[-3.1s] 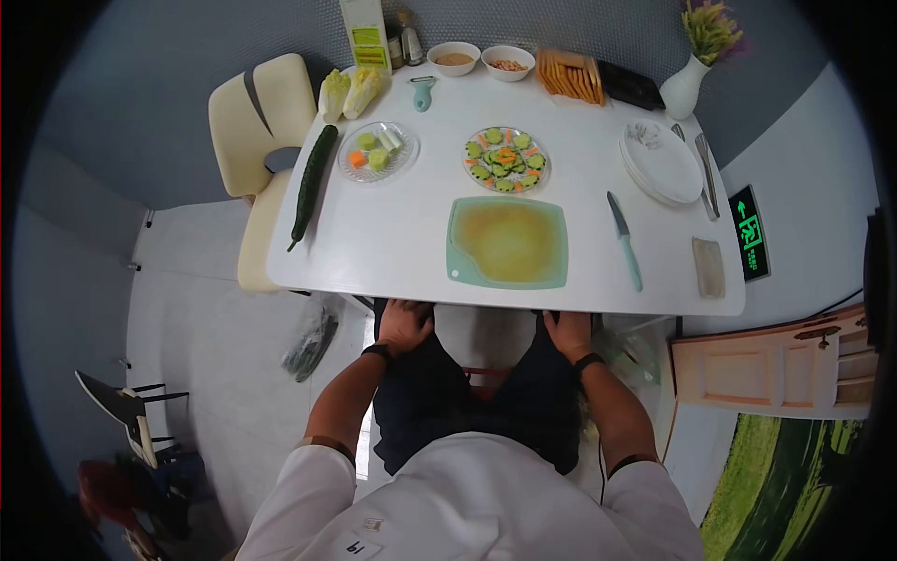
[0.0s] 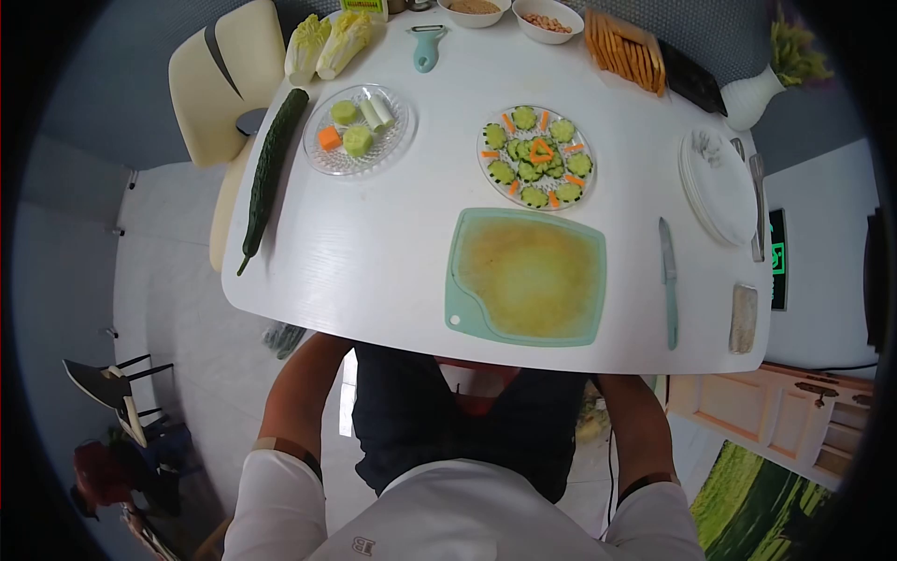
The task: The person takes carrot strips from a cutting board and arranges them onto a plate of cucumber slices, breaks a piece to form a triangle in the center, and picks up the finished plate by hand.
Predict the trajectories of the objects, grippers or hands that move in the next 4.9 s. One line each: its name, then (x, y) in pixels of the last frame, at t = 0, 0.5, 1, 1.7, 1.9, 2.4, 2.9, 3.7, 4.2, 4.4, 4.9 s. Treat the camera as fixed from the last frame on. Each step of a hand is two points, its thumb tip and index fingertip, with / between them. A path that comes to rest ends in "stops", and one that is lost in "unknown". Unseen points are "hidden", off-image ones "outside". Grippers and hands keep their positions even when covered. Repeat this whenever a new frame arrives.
glass plate of flower-shaped cucumber slices and carrot strips: (535, 158) (535, 158) (535, 158) (535, 158) (535, 158) (538, 154) (536, 159) (519, 186) (515, 197) (514, 195) (510, 191)

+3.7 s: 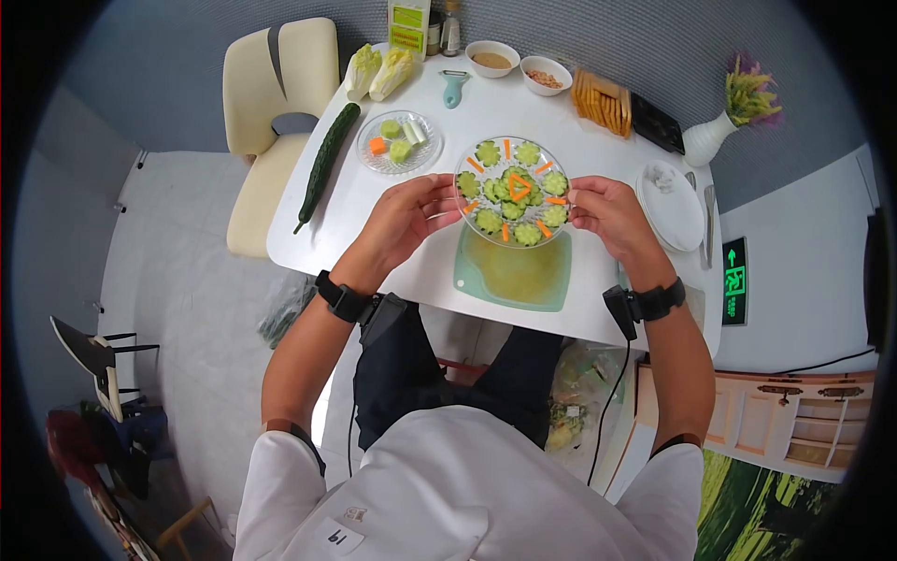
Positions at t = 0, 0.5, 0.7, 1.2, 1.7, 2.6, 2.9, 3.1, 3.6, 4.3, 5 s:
left hand: (432, 177)/(453, 178) (447, 172)/(473, 186) (447, 174)/(474, 188) (445, 179)/(470, 191) (444, 179)/(471, 187) (444, 187)/(477, 194) (432, 171)/(475, 191) (432, 155)/(476, 180) (440, 154)/(477, 174) (445, 168)/(478, 188) (440, 175)/(479, 186)
right hand: (571, 193)/(564, 187) (567, 192)/(559, 187) (565, 189)/(557, 185) (573, 185)/(553, 185) (570, 219)/(545, 207) (569, 226)/(550, 206) (572, 224)/(551, 204) (573, 224)/(550, 206) (570, 223)/(544, 207) (582, 207)/(546, 199) (576, 226)/(543, 208)

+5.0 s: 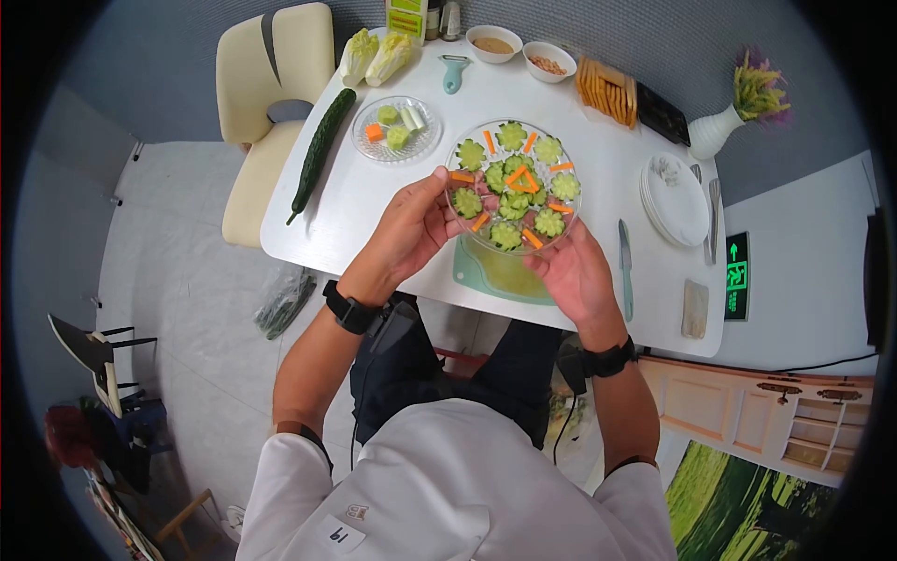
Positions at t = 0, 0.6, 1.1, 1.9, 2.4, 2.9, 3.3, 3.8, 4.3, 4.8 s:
left hand: (438, 164)/(479, 177) (433, 165)/(481, 173) (433, 141)/(477, 163) (435, 152)/(476, 171) (432, 154)/(476, 170) (437, 164)/(481, 175) (440, 177)/(483, 184) (430, 165)/(478, 178) (428, 144)/(476, 165) (441, 151)/(474, 165)
right hand: (581, 221)/(547, 200) (581, 213)/(550, 195) (581, 211)/(551, 195) (581, 190)/(542, 184) (574, 228)/(539, 216) (552, 245)/(534, 220) (559, 239)/(542, 217) (565, 236)/(546, 217) (571, 224)/(549, 211) (575, 196)/(552, 186)

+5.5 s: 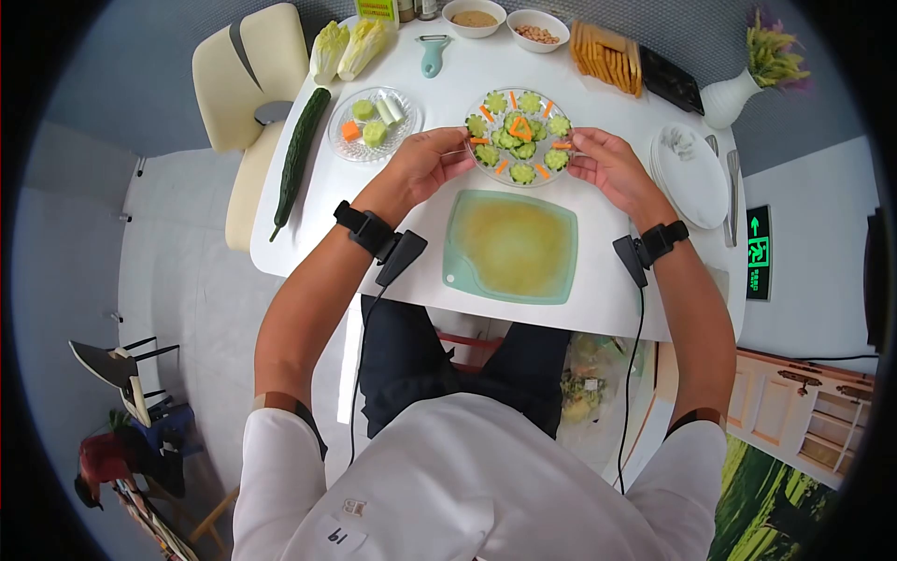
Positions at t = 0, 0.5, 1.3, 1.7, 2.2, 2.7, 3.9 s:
glass plate of carrot and cucumber chunks: (376, 125) (376, 125) (376, 125) (376, 125) (381, 127) (421, 135) (413, 131)
left hand: (461, 131)/(471, 132) (471, 121)/(482, 141) (422, 148)/(426, 147) (345, 160)/(357, 168) (360, 158)/(368, 161) (396, 164)/(402, 172) (370, 150)/(370, 159)
right hand: (577, 134)/(564, 133) (575, 139)/(566, 139) (594, 149)/(590, 146) (580, 220)/(574, 212) (595, 302)/(586, 291) (589, 332)/(582, 321) (578, 345)/(572, 336)

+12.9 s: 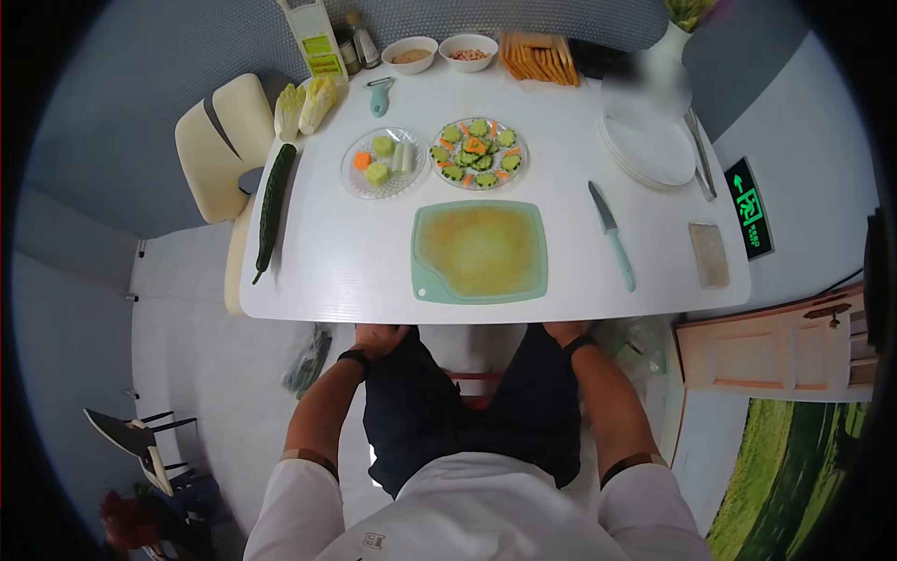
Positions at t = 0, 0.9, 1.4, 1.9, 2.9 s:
left hand: (408, 323)/(403, 302) (625, 416)/(619, 418) (641, 414)/(615, 406) (637, 420)/(610, 407) (622, 427)/(604, 409)

